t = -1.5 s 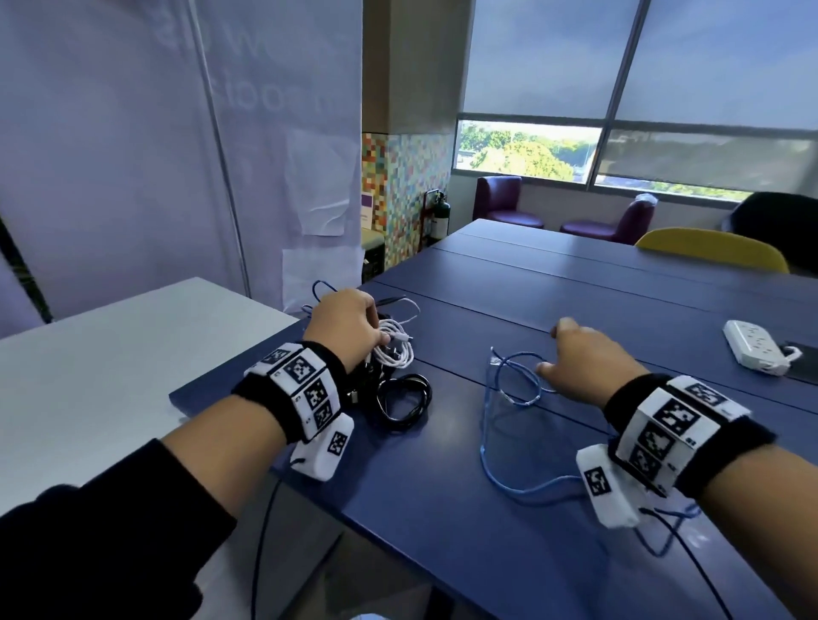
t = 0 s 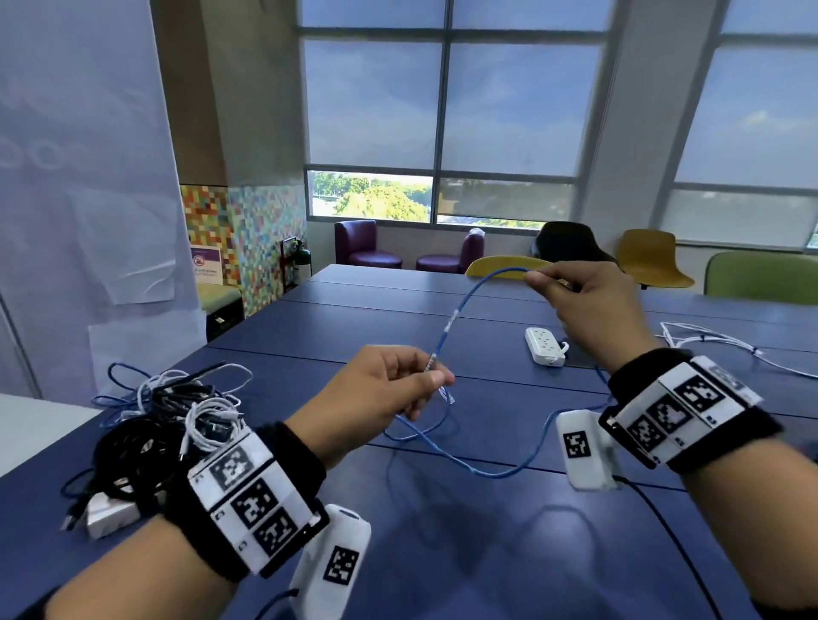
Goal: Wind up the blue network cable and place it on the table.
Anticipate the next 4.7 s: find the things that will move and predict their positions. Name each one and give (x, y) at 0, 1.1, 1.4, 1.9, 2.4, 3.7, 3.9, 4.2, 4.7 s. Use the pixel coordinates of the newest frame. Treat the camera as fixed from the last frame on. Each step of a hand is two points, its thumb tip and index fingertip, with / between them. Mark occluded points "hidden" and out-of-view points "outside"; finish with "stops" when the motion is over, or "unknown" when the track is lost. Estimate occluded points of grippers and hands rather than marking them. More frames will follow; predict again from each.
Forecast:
blue network cable: (470, 384) (472, 468) (445, 436) (376, 461) (364, 460) (380, 439) (387, 431) (392, 400) (404, 446)
left hand: (437, 373)/(450, 380) (447, 396)/(465, 418) (397, 349)/(445, 350) (366, 323)/(394, 319) (359, 322)/(387, 314) (355, 351)/(363, 319) (346, 346)/(353, 316) (401, 393)/(392, 408) (403, 441)/(418, 452)
right hand: (526, 272)/(524, 283) (465, 392)/(460, 395) (460, 391)/(458, 363) (383, 540)/(374, 457) (416, 446)/(402, 428) (398, 438)/(398, 441) (408, 427)/(409, 439) (409, 414)/(409, 442) (420, 437)/(467, 415)

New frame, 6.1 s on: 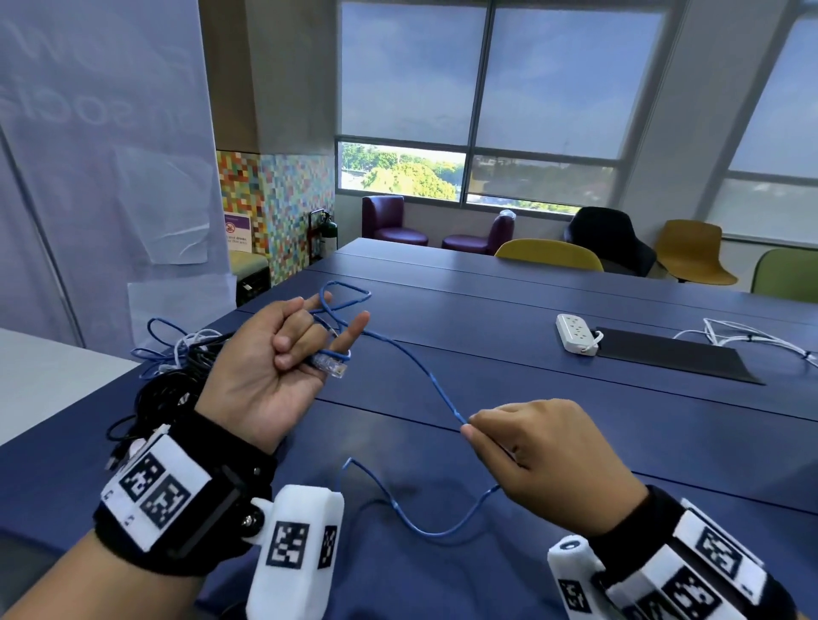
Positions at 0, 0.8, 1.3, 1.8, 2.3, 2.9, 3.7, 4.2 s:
blue network cable: (396, 358) (395, 383) (394, 371) (419, 391) (419, 393) (414, 386) (390, 379) (371, 362)
left hand: (313, 300)/(328, 288) (359, 321)/(378, 333) (369, 355)/(366, 360) (418, 375)/(392, 389) (398, 412)/(372, 395) (407, 360)/(396, 409) (365, 345)/(330, 367) (365, 298)/(381, 286)
right hand: (470, 428)/(513, 450) (462, 487)/(504, 477) (454, 399)/(468, 365) (455, 348)/(462, 366) (447, 359)/(434, 377) (431, 387)/(430, 400) (462, 361)/(456, 381) (433, 411)/(439, 446)

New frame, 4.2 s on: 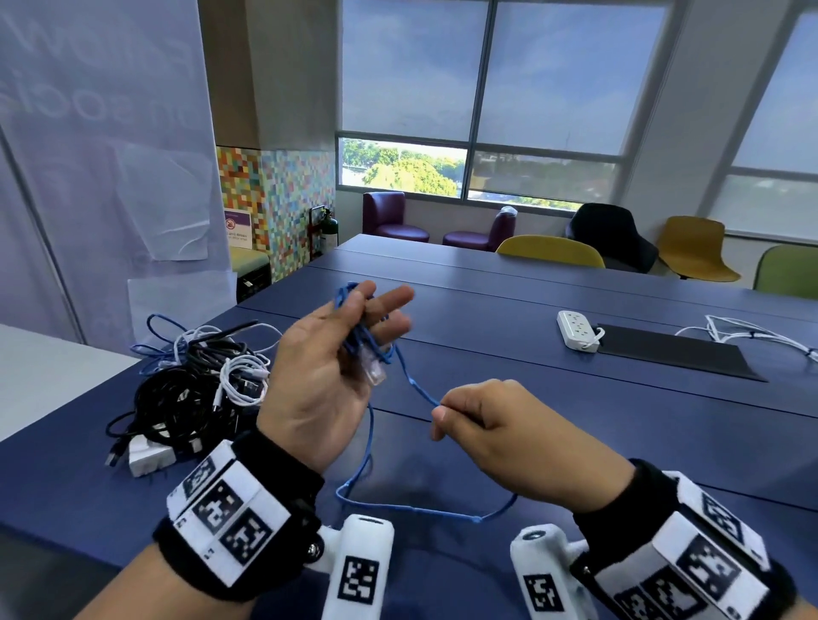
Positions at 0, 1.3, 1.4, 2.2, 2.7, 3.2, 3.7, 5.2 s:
blue network cable: (371, 358) (385, 357) (398, 358) (397, 373) (404, 379) (385, 367) (363, 380) (431, 423)
left hand: (365, 293)/(381, 282) (406, 343)/(409, 346) (419, 357)/(409, 370) (365, 311)/(360, 356) (355, 317)/(361, 362) (333, 310)/(353, 345) (353, 320)/(367, 335) (413, 380)/(407, 395)
right hand: (434, 407)/(440, 443) (423, 433)/(419, 458) (426, 412)/(427, 439) (463, 351)/(462, 328) (406, 389)/(406, 390) (410, 454)/(390, 390) (450, 451)/(417, 438) (467, 410)/(440, 365)

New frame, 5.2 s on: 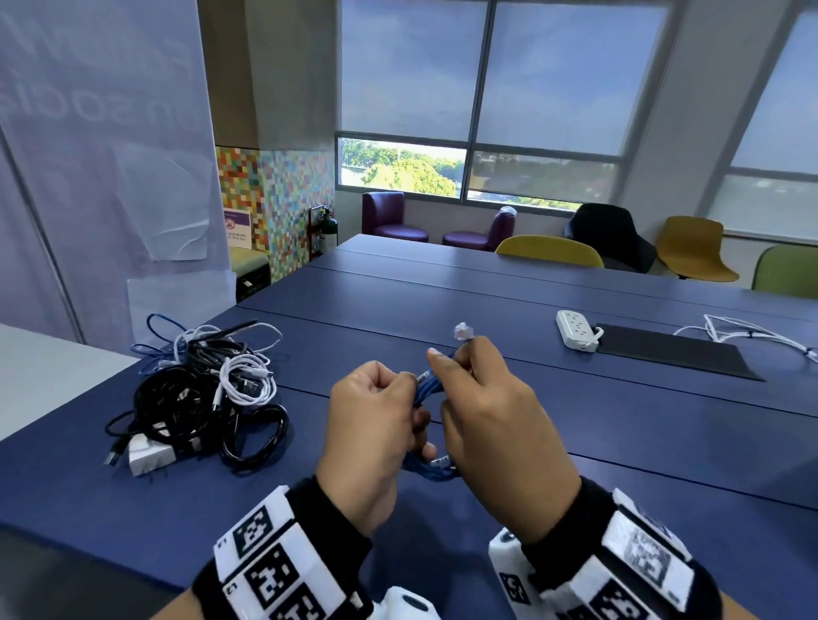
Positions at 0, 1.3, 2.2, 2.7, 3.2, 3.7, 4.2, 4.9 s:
blue network cable: (429, 422) (446, 440) (420, 412) (429, 391) (433, 412) (429, 407) (435, 395) (422, 403)
left hand: (412, 379)/(406, 394) (454, 370)/(441, 404) (401, 353)/(409, 387) (394, 330)/(410, 369) (406, 346)/(416, 383) (387, 342)/(404, 379) (429, 387)/(426, 372) (401, 397)/(411, 402)
right hand: (465, 408)/(438, 364) (431, 406)/(425, 403) (475, 364)/(478, 375) (479, 355)/(470, 350) (476, 360)/(457, 336) (454, 396)/(429, 373) (454, 380)/(451, 370) (447, 391)/(437, 361)

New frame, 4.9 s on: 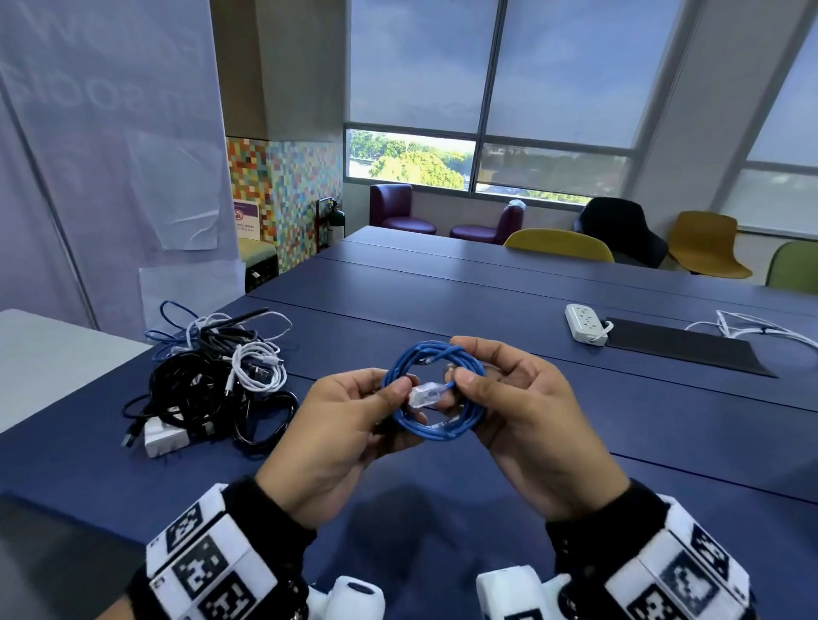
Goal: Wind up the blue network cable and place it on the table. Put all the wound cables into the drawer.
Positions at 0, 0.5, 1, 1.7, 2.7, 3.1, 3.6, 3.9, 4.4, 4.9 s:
blue network cable: (435, 390) (421, 382) (380, 388) (245, 421) (247, 468) (255, 477) (252, 452) (238, 467) (213, 478) (232, 452)
left hand: (413, 384)/(423, 390) (394, 370)/(401, 376) (340, 369)/(351, 378) (200, 433)/(171, 419) (184, 462)/(176, 435) (207, 506)/(200, 438) (217, 507)/(171, 396) (220, 533)/(125, 400) (97, 533)/(35, 459) outside
right hand: (460, 378)/(449, 349) (435, 404)/(429, 356) (394, 394)/(390, 367) (238, 414)/(251, 394) (206, 431)/(218, 416) (243, 453)/(246, 432) (238, 423)/(252, 411) (244, 427)/(244, 408) (111, 472)/(117, 445) outside

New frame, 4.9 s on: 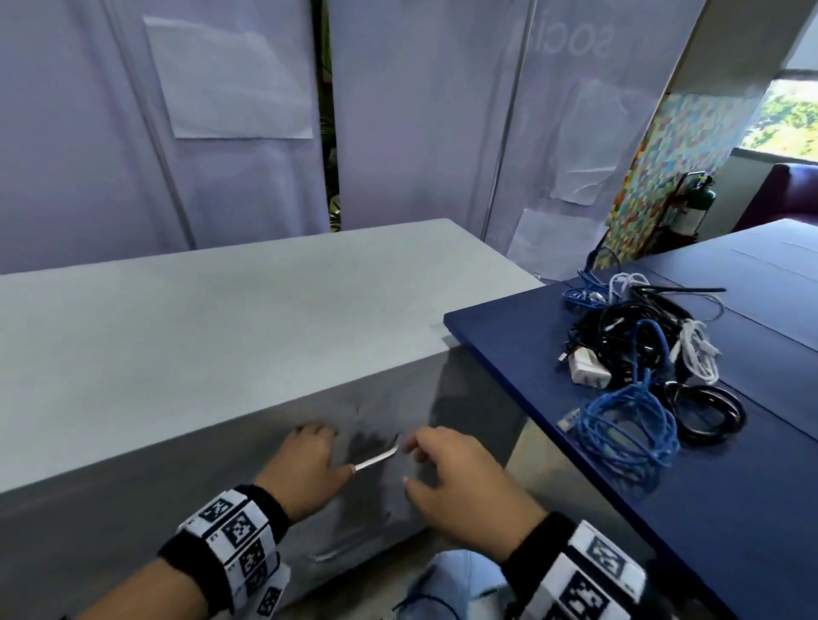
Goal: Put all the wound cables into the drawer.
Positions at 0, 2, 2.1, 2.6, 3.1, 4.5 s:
white cabinet drawer: (275, 479) hidden hidden (292, 549) stops

